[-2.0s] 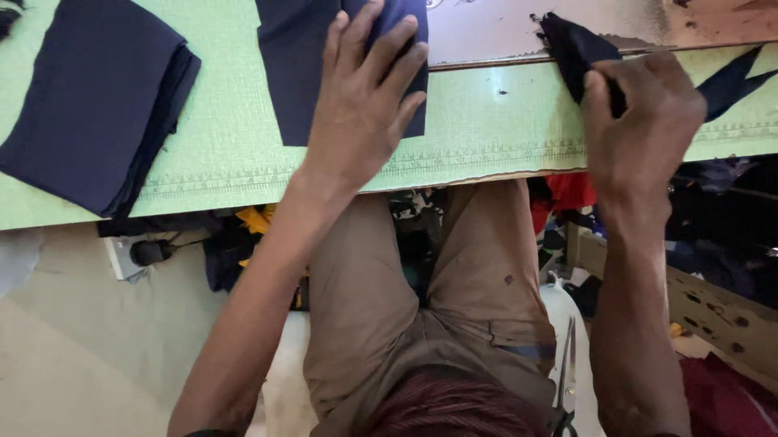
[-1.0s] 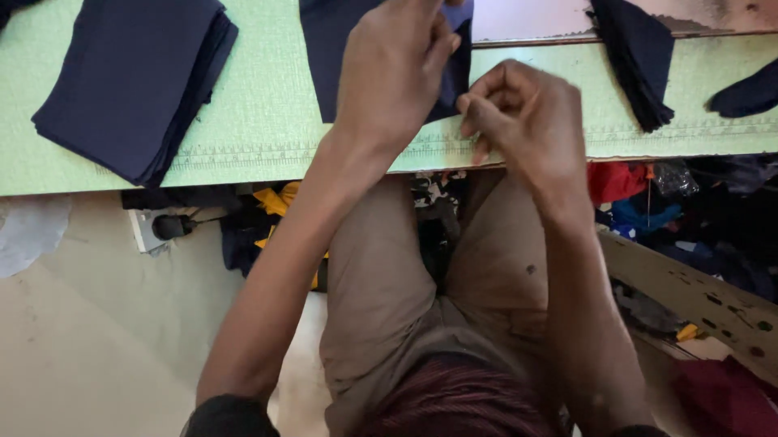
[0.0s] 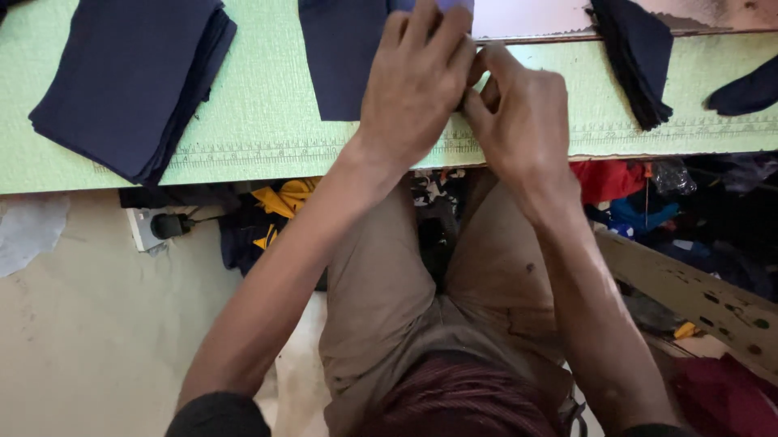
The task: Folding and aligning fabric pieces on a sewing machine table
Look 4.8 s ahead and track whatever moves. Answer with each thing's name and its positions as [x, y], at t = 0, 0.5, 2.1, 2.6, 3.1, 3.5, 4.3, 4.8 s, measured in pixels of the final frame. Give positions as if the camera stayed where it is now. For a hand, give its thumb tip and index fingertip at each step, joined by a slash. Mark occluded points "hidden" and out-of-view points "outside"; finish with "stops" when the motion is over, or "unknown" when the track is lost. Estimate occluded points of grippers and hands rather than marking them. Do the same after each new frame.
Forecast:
long navy fabric panel: [371, 36] [377, 19] outside outside outside outside stops
long navy fabric panel: [124, 79] [124, 79] [124, 79] [124, 79] [124, 79] [127, 69] [275, 122] [373, 185]
left hand: [467, 52]/[459, 42] [454, 82]/[462, 35] outside [424, 18]/[442, 12] outside [151, 40]/[151, 48] [427, 148]/[419, 118] outside
right hand: [474, 91]/[475, 84] [488, 24]/[470, 7] unknown

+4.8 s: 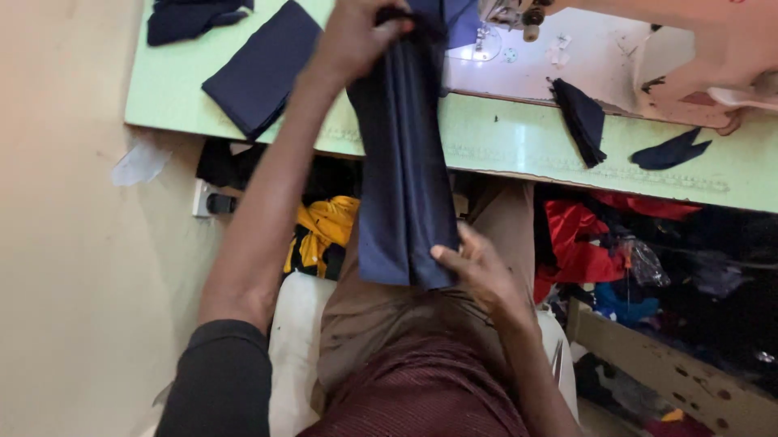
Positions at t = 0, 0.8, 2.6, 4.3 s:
long navy fabric panel: [404, 152] [436, 113] [436, 109] [432, 90]
small dark triangular fabric piece: [582, 119] [575, 99] [470, 74] [473, 50]
left hand: [407, 26]/[410, 15] [464, 106]/[465, 70] [454, 53]/[472, 39] [481, 71]/[484, 53]
right hand: [435, 249]/[461, 224] [577, 98]/[583, 103] [478, 74]/[475, 75] unknown

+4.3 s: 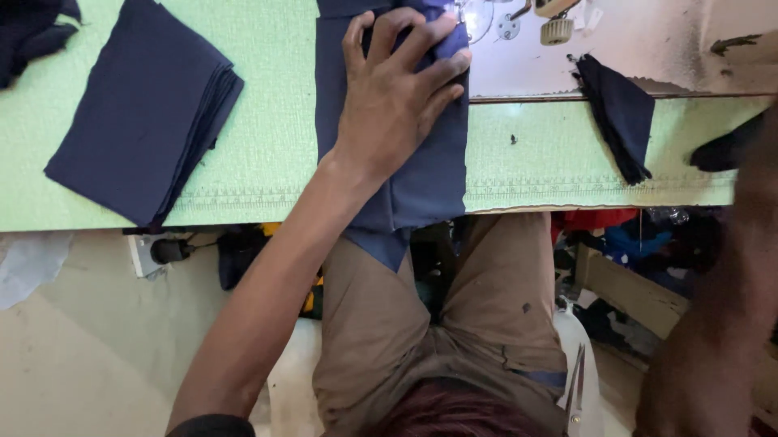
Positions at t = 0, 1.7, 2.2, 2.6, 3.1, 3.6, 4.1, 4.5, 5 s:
long navy fabric panel: [395, 127] [378, 84] [384, 85] [375, 94] [375, 94] [375, 94] [379, 115] [380, 114] [386, 98]
small white label: hidden hidden hidden [504, 115] [478, 120] [450, 56] [454, 60] [453, 63] [454, 28]
left hand: [464, 78]/[465, 56] [432, 100]/[441, 70] [449, 109]/[458, 75] [497, 119]/[491, 124] [466, 120]/[459, 137] [463, 155]/[443, 163] [440, 81]/[454, 60] [448, 87]/[452, 67] [433, 63]/[453, 43]

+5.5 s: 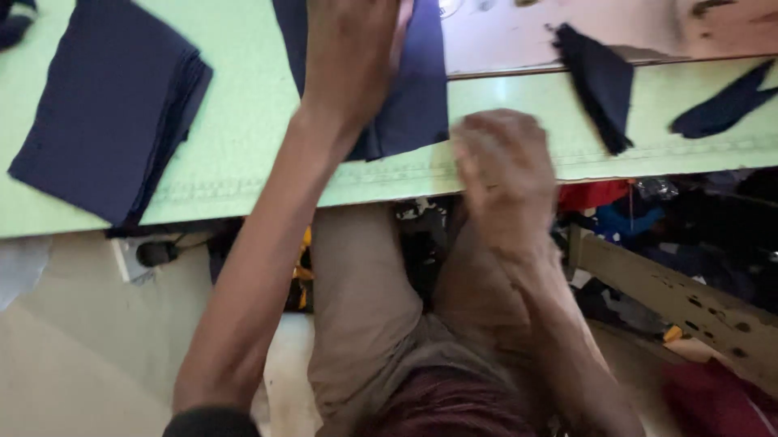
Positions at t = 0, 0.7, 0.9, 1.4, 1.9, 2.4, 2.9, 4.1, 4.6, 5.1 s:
long navy fabric panel: [389, 61] [361, 72] [361, 72] [339, 61] [340, 78] [356, 63] [354, 41] [303, 6] [332, 9] outside
small dark triangular fabric piece: [602, 85] [516, 98] [481, 142] [426, 105] [428, 104] [432, 102] [429, 78] hidden hidden hidden
left hand: [407, 19]/outside [516, 115]/[524, 130] [472, 113]/[473, 140] [420, 74]/[424, 67] [417, 88]/[421, 61] [429, 110]/[433, 83] [427, 101]/[428, 58] [414, 29]/[415, 12] [420, 42]/[412, 45] outside
right hand: [471, 140]/[472, 119] [533, 120]/[539, 119] [507, 143]/[531, 118] [436, 121]/[439, 130] [443, 122]/[447, 141] [451, 87]/[452, 83] [449, 54]/[438, 30] unknown

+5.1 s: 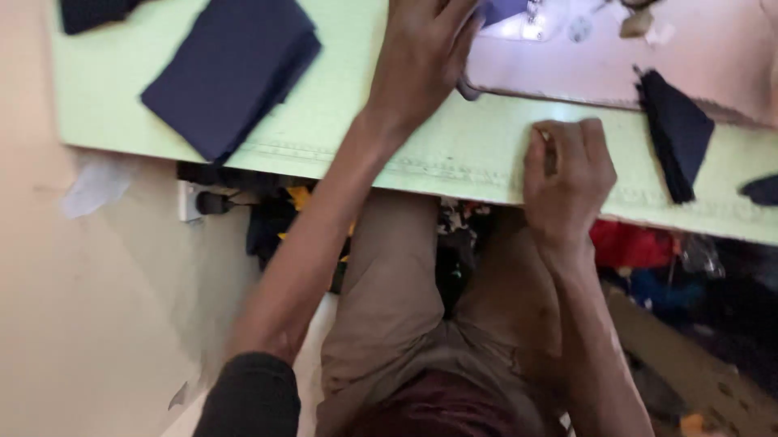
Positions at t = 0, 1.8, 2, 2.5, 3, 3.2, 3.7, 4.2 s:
long navy fabric panel: [498, 10] hidden [460, 19] [460, 19] [460, 19] hidden hidden hidden
long navy fabric panel: [229, 73] [469, 168] [461, 158] [469, 155] stops
small dark triangular fabric piece: [681, 131] [681, 131] [681, 131] [697, 131] [552, 139] [531, 96] [522, 84] [525, 94]
left hand: [474, 11]/outside [502, 52]/[501, 57] [510, 120]/[531, 78] [587, 148]/[585, 130] [544, 143]/[545, 130] [523, 63]/[532, 58] [519, 50]/[506, 38] [525, 77]/[527, 59]
right hand: [541, 128]/[540, 127] [547, 259]/[552, 253] [692, 151]/[704, 157] [718, 126]/[710, 132] [569, 149]/[583, 143] [531, 129]/[545, 135] [527, 117]/[521, 122] [524, 121]/[520, 123]

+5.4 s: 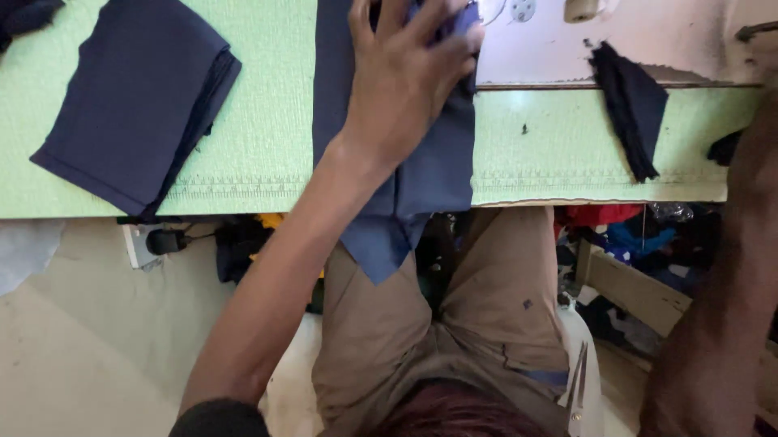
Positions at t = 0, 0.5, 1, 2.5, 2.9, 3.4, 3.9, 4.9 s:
long navy fabric panel: [399, 134] [407, 126] hidden [392, 96] [390, 93] [396, 79] [423, 53] [401, 61]
small dark triangular fabric piece: [636, 107] [636, 107] [636, 107] [636, 107] [636, 107] [636, 107] [636, 107] [474, 163]
small white label: hidden hidden hidden [473, 43] [479, 38] [474, 7] hidden hidden
left hand: [470, 54]/[478, 32] [473, 35]/[473, 27] unknown

